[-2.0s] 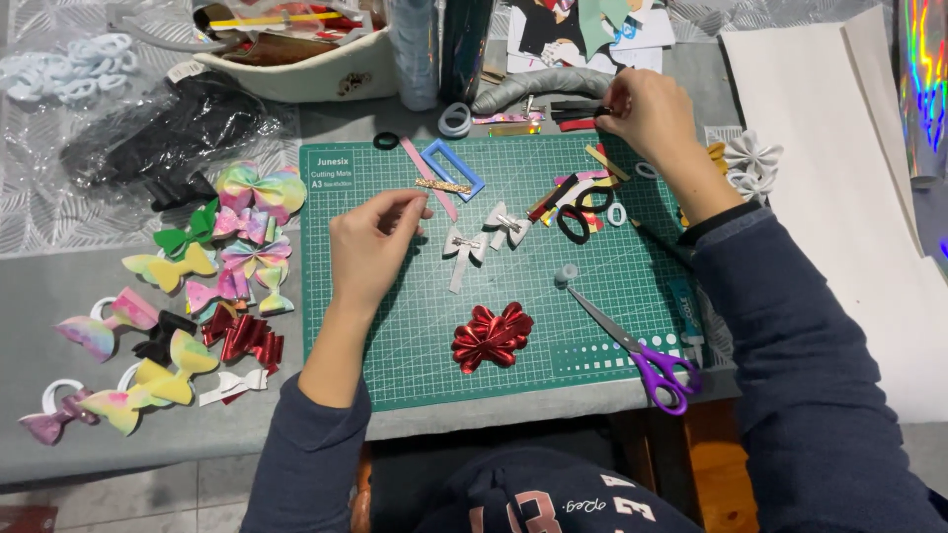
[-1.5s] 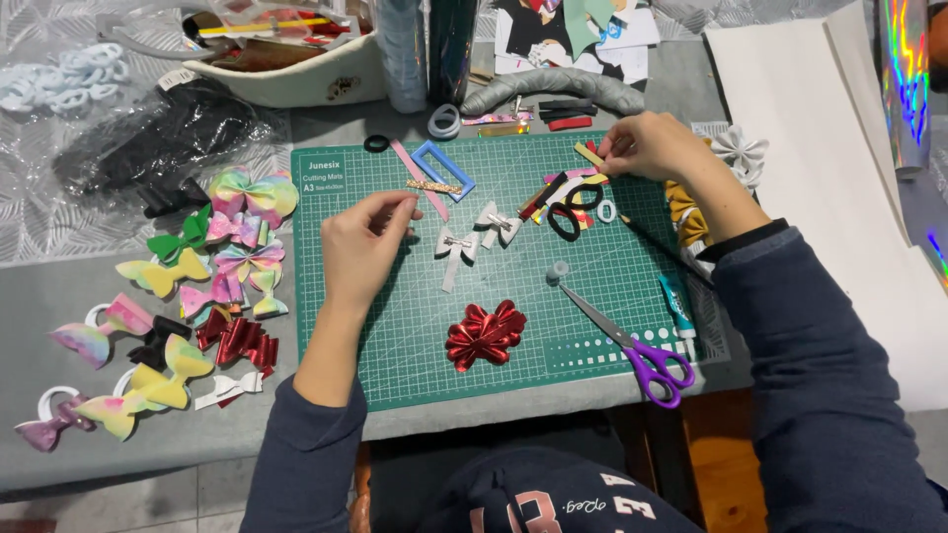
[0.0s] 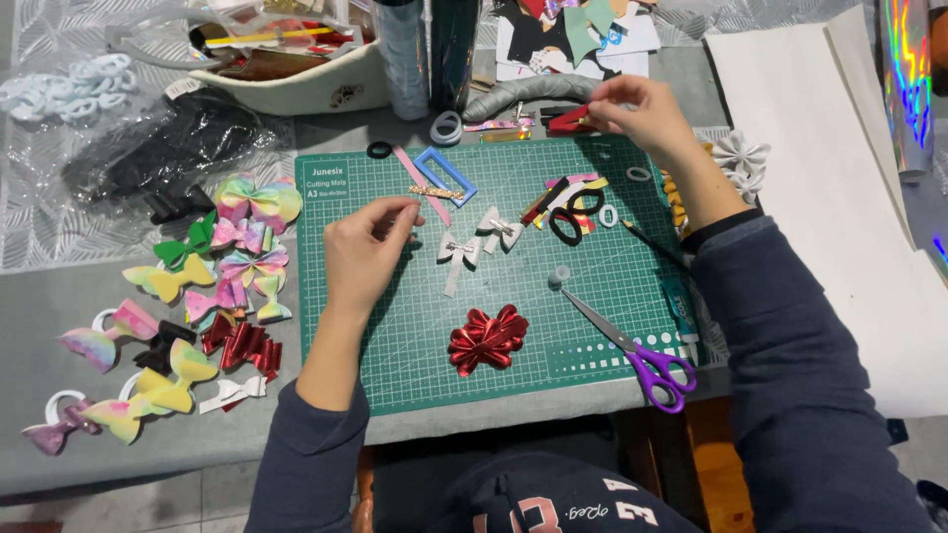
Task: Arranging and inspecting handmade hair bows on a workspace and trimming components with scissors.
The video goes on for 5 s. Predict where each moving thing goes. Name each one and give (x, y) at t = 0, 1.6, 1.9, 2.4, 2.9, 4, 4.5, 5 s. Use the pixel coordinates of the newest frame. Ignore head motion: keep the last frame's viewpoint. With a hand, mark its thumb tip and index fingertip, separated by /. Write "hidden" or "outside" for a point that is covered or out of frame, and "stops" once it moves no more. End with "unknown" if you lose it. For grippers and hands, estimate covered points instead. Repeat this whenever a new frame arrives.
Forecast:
short yellow strip: (592, 120) (610, 126) stops
shiny magenta strip: (578, 178) (578, 178) (578, 178) (573, 167) (556, 130) (521, 162) (505, 170) (518, 164)
pink and patterned strips: (432, 191) (432, 191) (432, 191) (432, 191) (432, 191) (432, 191) (432, 191) (410, 177)
left hand: (412, 209)/(414, 201) (416, 210)/(418, 203) (416, 211)/(418, 204) (412, 212)/(413, 204) (413, 213)/(415, 205) (391, 200)/(395, 194) (402, 209)/(396, 196) (433, 208)/(425, 195)
right hand: (592, 108)/(592, 99) (632, 118)/(632, 106) (607, 140)/(609, 124) (594, 175)/(596, 165) (584, 134)/(580, 124) (548, 162)/(540, 151) (511, 174)/(505, 160) (442, 230)/(452, 211)

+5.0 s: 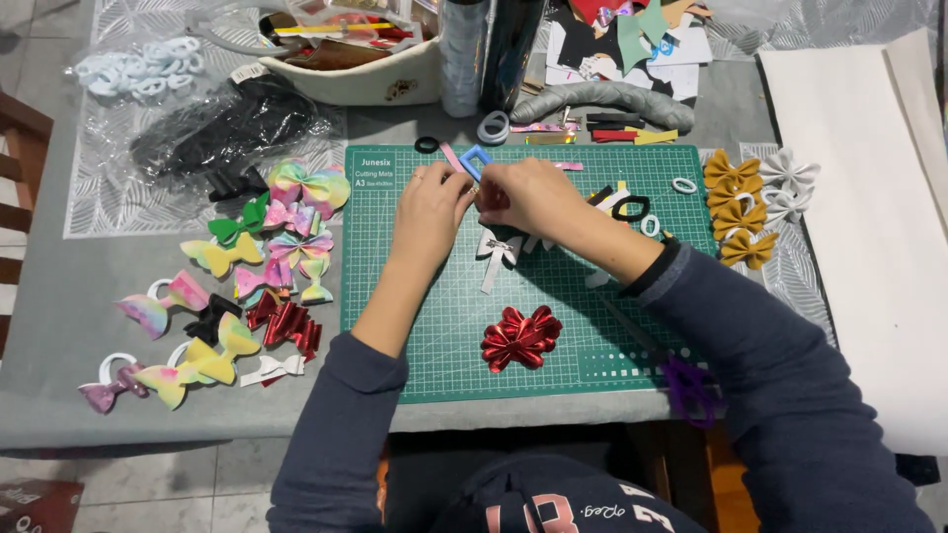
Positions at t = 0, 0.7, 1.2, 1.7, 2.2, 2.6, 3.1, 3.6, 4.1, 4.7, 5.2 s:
pink and patterned strips: (456, 164) (493, 205) (469, 218) (617, 107) (641, 112) (633, 98) stops
dark red and black strips: (598, 195) (598, 195) (598, 195) (598, 195) (598, 195) (598, 195) (593, 193) (625, 120) stops
white strip: (613, 198) (613, 198) (613, 198) (613, 198) (613, 198) (613, 198) (613, 198) (613, 198) (613, 198) (613, 193) (625, 104)
left hand: (473, 198)/(466, 184) (474, 220)/(469, 208) (475, 226)/(472, 215) (468, 186)/(463, 173) (470, 185)/(465, 173) (467, 185)/(464, 173) stops
right hand: (481, 220)/(493, 201) (513, 205)/(514, 176) (488, 223)/(488, 208) (643, 112)/(642, 106) (663, 109)/(666, 98) (603, 191)/(599, 170) (598, 196)/(599, 183) (638, 128)/(637, 124) (650, 107)/(664, 95) (624, 197)/(631, 186) (641, 106)/(644, 94)

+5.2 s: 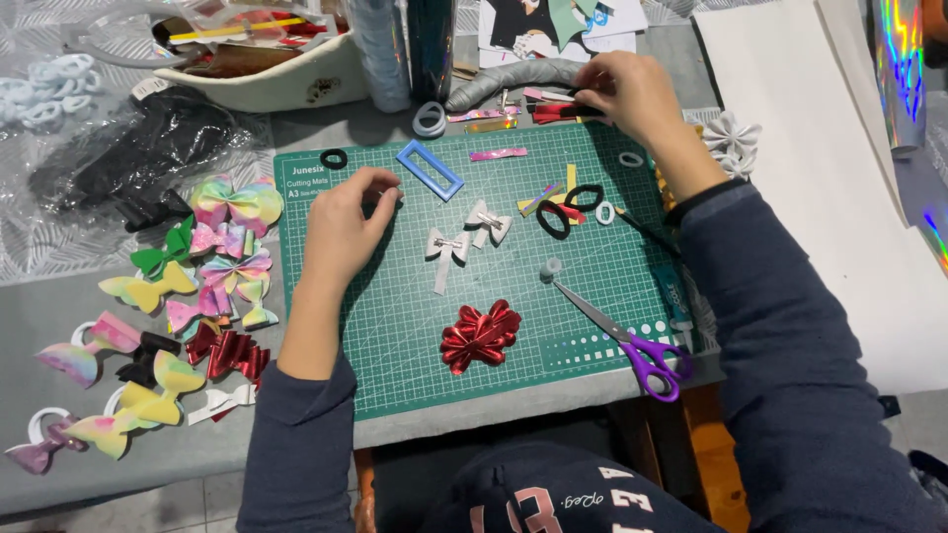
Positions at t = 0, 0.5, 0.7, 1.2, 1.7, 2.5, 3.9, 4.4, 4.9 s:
black hair tie: (584, 197) (582, 195) (569, 182) (546, 204) (384, 143) (369, 132) stops
black hair tie: (552, 219) (552, 219) (552, 219) (552, 220) (388, 147) (371, 136) stops
small white hair tie: (630, 158) (630, 158) (630, 158) (630, 158) (630, 158) (630, 158) (625, 153) (603, 200) hidden
left hand: (396, 193)/(391, 183) (397, 193)/(390, 182) (397, 194)/(392, 182) (343, 166)/(339, 161) (349, 179)/(340, 172) (348, 177)/(343, 173) (364, 171)/(361, 167) stops
right hand: (578, 96)/(580, 82) (592, 189)/(593, 174) (582, 183)/(579, 169) (557, 210)/(558, 188) (378, 124)/(376, 114) (391, 159)/(402, 149) (628, 150)/(635, 136) (604, 199)/(612, 181) (599, 213)/(597, 195)

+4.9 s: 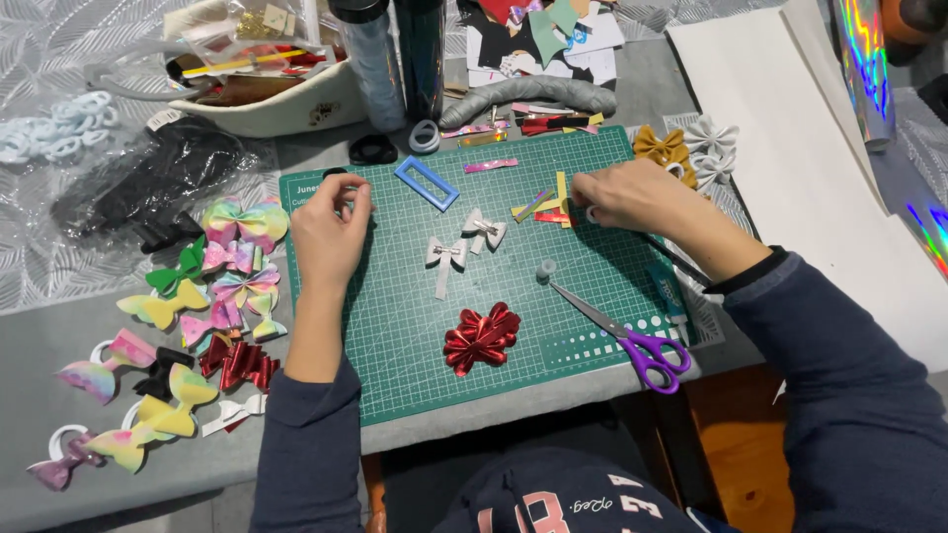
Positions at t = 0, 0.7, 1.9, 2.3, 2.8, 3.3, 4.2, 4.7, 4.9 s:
small white hair tie: (592, 215) hidden (321, 167) stops
left hand: (365, 188)/(360, 185) (287, 182)/(264, 168) (302, 183)/(282, 167) (306, 185)/(288, 169) (308, 185)/(293, 169) (310, 185)/(294, 168) (312, 187)/(296, 170) (314, 186)/(300, 172) (315, 183)/(305, 171)
right hand: (591, 214)/(587, 197) (376, 169)/(375, 154) (479, 223)/(492, 222) (595, 332)/(599, 339) (570, 372)/(568, 385) (552, 379)/(551, 388) (550, 380)/(549, 389) (550, 385)/(553, 392) (568, 371)/(570, 371)

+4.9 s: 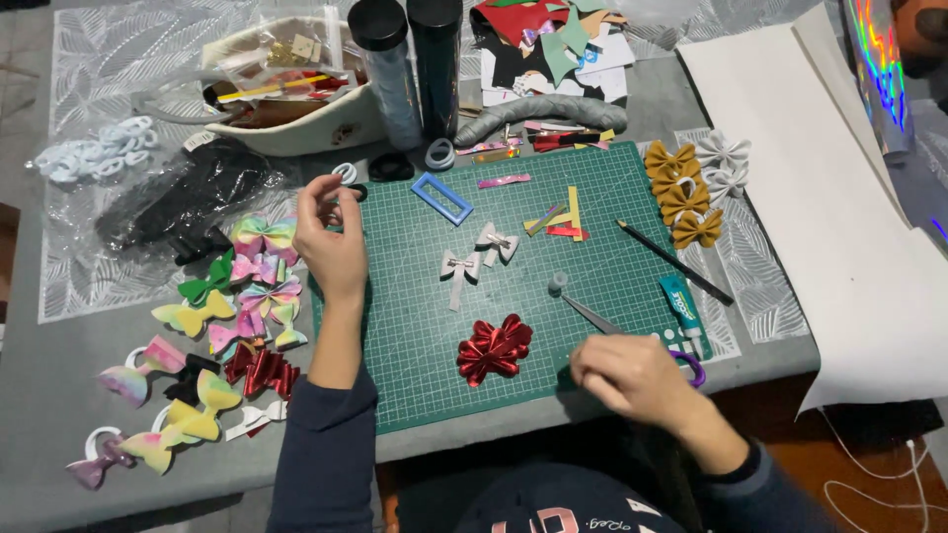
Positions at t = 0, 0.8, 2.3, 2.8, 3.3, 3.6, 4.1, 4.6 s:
pastel rainbow strip: (545, 219) (540, 218) (552, 130) stops
long yellow strip: (575, 213) (575, 213) (575, 213) (582, 224) (591, 228) (607, 236) (575, 234) (578, 151)
red metallic strip: (564, 231) (564, 231) (564, 231) (564, 231) (564, 231) (572, 232) (463, 298) (430, 355)
red metallic strip: hidden hidden (567, 225) (567, 225) (572, 231) (583, 230) (570, 237) (572, 154)
left hand: (345, 190)/(336, 178) (350, 189)/(343, 179) (351, 189)/(342, 177) (503, 237)/(495, 231) (551, 234)/(545, 222) (558, 231)/(549, 221) (453, 309)/(447, 294) (422, 366)/(414, 356)
right hand: (587, 372)/(589, 372) (551, 226)/(550, 208) (568, 138)/(571, 127) (566, 221)/(576, 198) (573, 221)/(573, 199) (587, 227)/(585, 207) (579, 240)/(581, 224) (576, 149)/(579, 130)

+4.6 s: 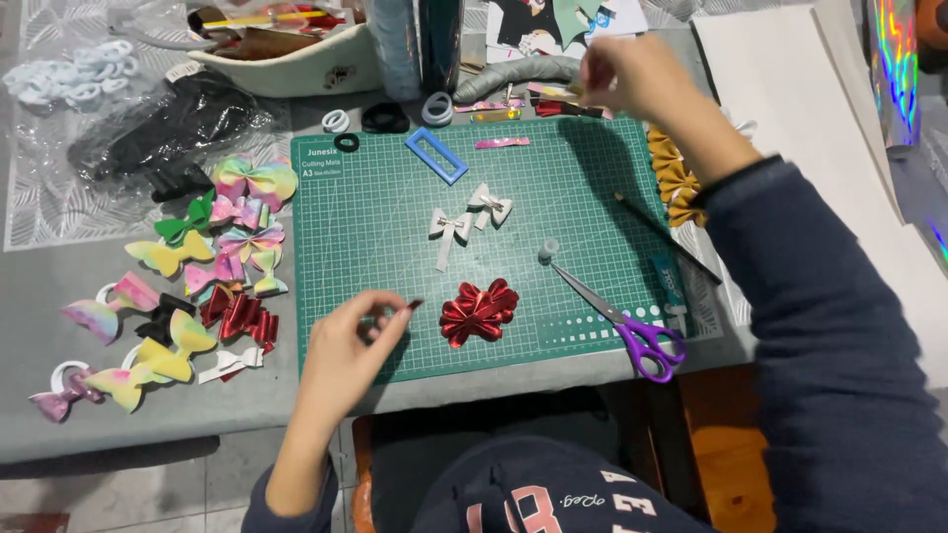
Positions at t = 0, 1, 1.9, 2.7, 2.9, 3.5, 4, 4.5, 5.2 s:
purple-handled scissors: (618, 320) (618, 320) (618, 320) (618, 320) (618, 320) (618, 320) (618, 320) (628, 329) (628, 339)
red metallic bow: (467, 315) (470, 306) (409, 312) (408, 317) (413, 319) (455, 349) (439, 339) (419, 331) (419, 331)
red metallic bow: (496, 302) (493, 302) (487, 299) (478, 305) (484, 298) (514, 284) stops
red metallic strip: (413, 305) (472, 323) (470, 330) (470, 330) (471, 323) (501, 311) stops
red metallic strip: (578, 110) (495, 305) (525, 279) (530, 272) stops
left hand: (404, 315)/(397, 306) (461, 339)/(455, 330) (365, 383)/(362, 368) (404, 351)/(381, 326) (417, 336)/(395, 311) (457, 380)/(434, 338) (433, 362)/(419, 338) (497, 369)/(486, 340) (604, 380)/(606, 380)
right hand: (582, 104)/(588, 84) (513, 304)/(509, 285) (566, 308)/(562, 290) (485, 364)/(469, 333) (496, 349)/(476, 318) (576, 320)/(576, 292) (663, 327)/(672, 305) (657, 386)/(652, 350) (677, 369)/(653, 344)

